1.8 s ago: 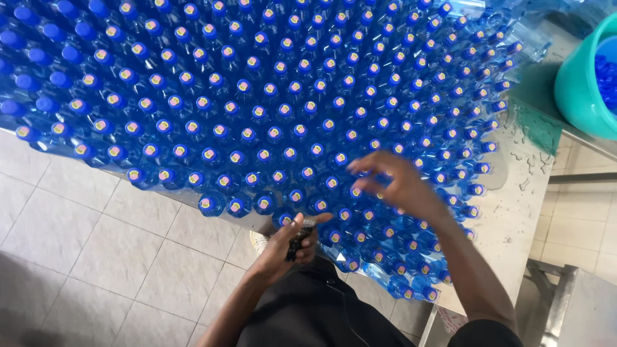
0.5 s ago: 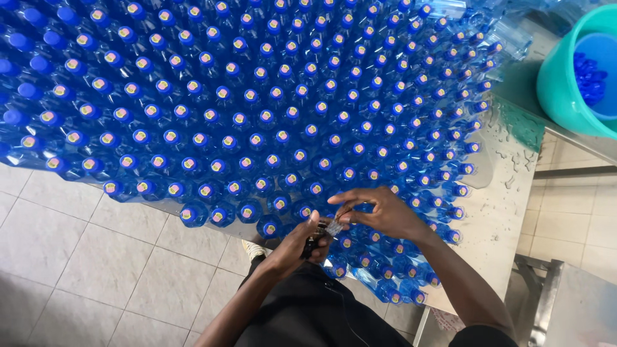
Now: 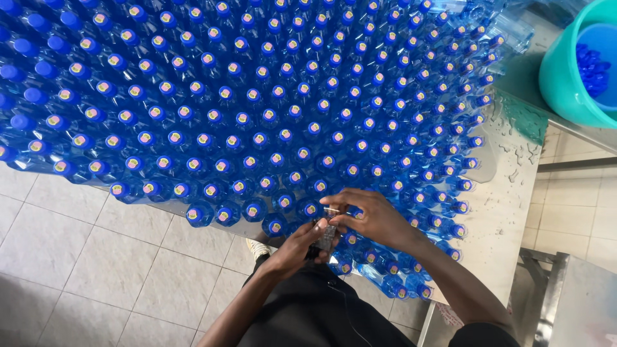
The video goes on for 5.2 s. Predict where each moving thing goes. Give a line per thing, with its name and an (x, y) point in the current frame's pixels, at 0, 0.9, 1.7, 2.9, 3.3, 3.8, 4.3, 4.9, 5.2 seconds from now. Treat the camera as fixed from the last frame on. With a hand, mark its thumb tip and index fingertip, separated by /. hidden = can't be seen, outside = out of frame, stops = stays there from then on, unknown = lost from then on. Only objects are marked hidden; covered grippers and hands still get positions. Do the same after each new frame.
bundle of black-printed plastic cap seals: (319, 241) (306, 242) (299, 241) (309, 236) (298, 233) (301, 208) (301, 213) (271, 222) (268, 221)
clear plastic cap seal: (331, 216) (404, 91) (405, 101) hidden hidden hidden hidden hidden hidden
clear plastic cap seal: hidden hidden hidden (349, 168) (375, 109) (337, 182) (332, 189) (404, 72) (409, 77)
left hand: (323, 218)/(342, 223) (309, 220)/(328, 226) (303, 218)/(322, 223) (312, 214)/(338, 219) (300, 210)/(322, 212) (321, 205)/(323, 202) (321, 210)/(322, 206) (289, 215)/(293, 214) (286, 213)/(289, 212)
right hand: (331, 221)/(320, 201) (407, 91)/(401, 80) (405, 110)/(402, 101) (359, 165)/(354, 154) (388, 99)/(381, 96) (343, 186)/(329, 171) (337, 187)/(335, 165) (407, 68)/(400, 59) (407, 78)/(401, 71)

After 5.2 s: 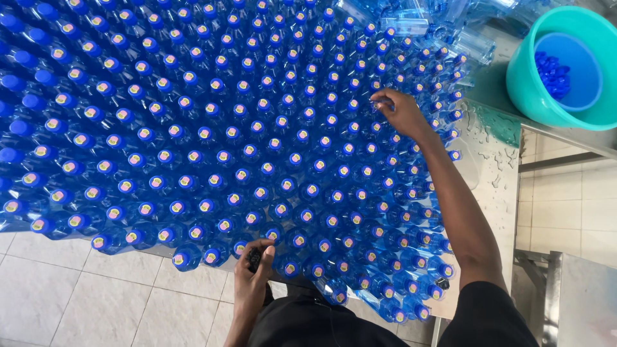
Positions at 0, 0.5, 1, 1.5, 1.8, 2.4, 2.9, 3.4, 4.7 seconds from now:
bundle of black-printed plastic cap seals: (254, 259) (259, 259) (281, 259) (264, 286) (237, 304) (242, 282) (269, 250) (270, 243) (237, 244)
clear plastic cap seal: hidden hidden hidden hidden hidden hidden (282, 231) (328, 176) (379, 84)
left hand: (271, 249)/(275, 247) (275, 248)/(279, 246) (266, 235)/(305, 232) (257, 256)/(284, 260) (245, 276)/(253, 295) (245, 260)/(281, 255) (275, 225)/(278, 248) (270, 220)/(296, 212) (230, 219)/(253, 212)
right hand: (378, 104)/(371, 98) (378, 114)/(378, 104) (355, 144)/(349, 131) (257, 296)/(261, 259) (247, 293)/(246, 260) (264, 264)/(256, 241) (282, 243)/(281, 213) (331, 180)/(329, 175) (377, 88)/(375, 75)

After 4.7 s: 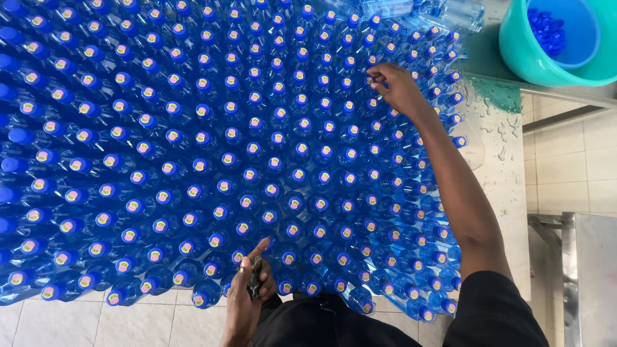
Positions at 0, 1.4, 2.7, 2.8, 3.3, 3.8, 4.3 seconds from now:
bundle of black-printed plastic cap seals: (255, 279) (297, 266) (271, 259) (272, 259) (269, 261) (266, 261) (262, 260)
clear plastic cap seal: hidden (301, 241) (383, 57) (383, 56) (376, 61) (376, 52) (375, 45)
left hand: (244, 256)/(266, 240) (296, 245)/(323, 227) (264, 235)/(282, 223) (264, 235)/(284, 223) (262, 238)/(282, 226) (259, 239)/(279, 226) (254, 238)/(272, 225)
right hand: (372, 85)/(368, 71) (302, 249)/(293, 230) (385, 48)/(379, 49) (385, 48)/(379, 48) (375, 64)/(373, 50) (378, 40)/(387, 25) (375, 39)/(374, 31)

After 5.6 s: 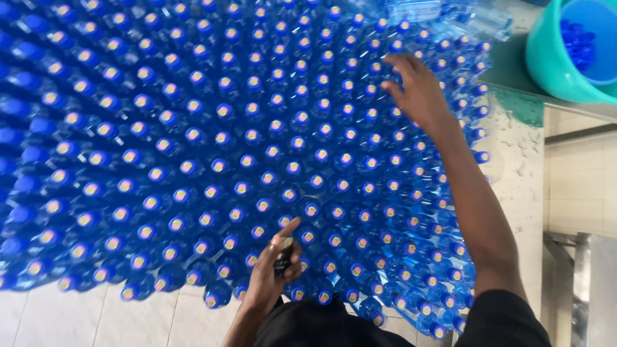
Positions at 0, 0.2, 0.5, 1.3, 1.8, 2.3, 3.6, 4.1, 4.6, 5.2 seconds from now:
bundle of black-printed plastic cap seals: (282, 259) (297, 258) (300, 273) (299, 284) (284, 260) (278, 269) (300, 253) (306, 268) (284, 278) (283, 274)
clear plastic cap seal: hidden hidden hidden (309, 259) (383, 83) (406, 13) hidden hidden hidden hidden
clear plastic cap seal: hidden hidden hidden hidden hidden hidden hidden (335, 180) (399, 37) (401, 48)
left hand: (278, 237)/(297, 218) (288, 240)/(308, 212) (298, 254)/(322, 247) (299, 265)/(324, 265) (278, 249)/(304, 235) (269, 259)/(292, 245) (294, 237)/(321, 228) (305, 245)/(329, 235) (280, 255)/(302, 243) (278, 252)/(299, 241)
right hand: (384, 81)/(385, 61) (313, 237)/(305, 217) (300, 270)/(289, 247) (316, 256)/(309, 235) (391, 78)/(387, 62) (407, 7)/(401, 3) (315, 218)/(299, 199) (339, 183)/(331, 174) (402, 28)/(398, 28) (398, 55)/(399, 47)

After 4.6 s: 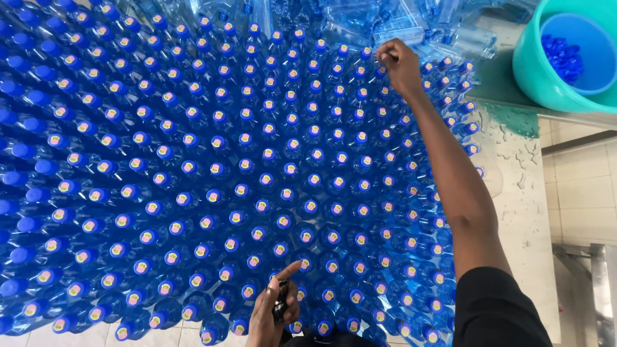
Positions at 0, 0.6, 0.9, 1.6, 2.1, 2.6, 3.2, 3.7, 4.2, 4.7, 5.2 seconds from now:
bundle of black-printed plastic cap seals: (281, 300) (279, 296) (277, 296) (275, 299) (292, 337) outside outside outside outside outside outside
clear plastic cap seal: hidden hidden hidden hidden hidden hidden outside outside (354, 313) (354, 324) (353, 320)
left hand: (275, 276)/(298, 263) (273, 273)/(295, 261) (271, 274)/(293, 262) (268, 276)/(290, 263) (285, 311)/(326, 305) outside outside outside (301, 337)/(326, 335) (290, 344)/(316, 340) outside
right hand: (382, 51)/(378, 52) (382, 76)/(382, 69) (381, 79)/(382, 63) (376, 65)/(387, 35) (317, 320)/(307, 294) outside outside outside/(325, 346) (352, 318)/(352, 301) (355, 334)/(351, 323) (357, 331)/(356, 320)

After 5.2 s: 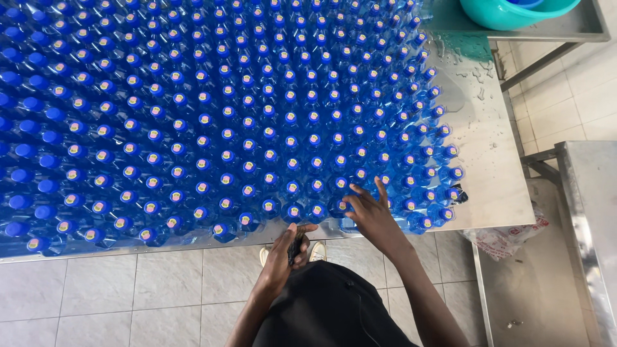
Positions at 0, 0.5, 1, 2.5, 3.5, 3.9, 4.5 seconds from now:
bundle of black-printed plastic cap seals: (296, 247) (308, 257) (308, 253) (289, 246) (262, 255) (260, 272) (274, 246)
clear plastic cap seal: hidden hidden (318, 232) (345, 185) hidden hidden hidden
clear plastic cap seal: hidden hidden hidden hidden hidden (270, 245) (295, 222)
left hand: (292, 225)/(316, 227) (310, 230)/(335, 229) (309, 230)/(327, 241) (284, 224)/(312, 225) (261, 234)/(288, 237) (265, 249)/(281, 264) (276, 222)/(306, 228)
right hand: (348, 214)/(346, 204) (313, 241)/(307, 223) (317, 239)/(316, 220) (343, 191)/(340, 186) (301, 225)/(300, 206) (269, 259)/(266, 231) (298, 220)/(294, 209)

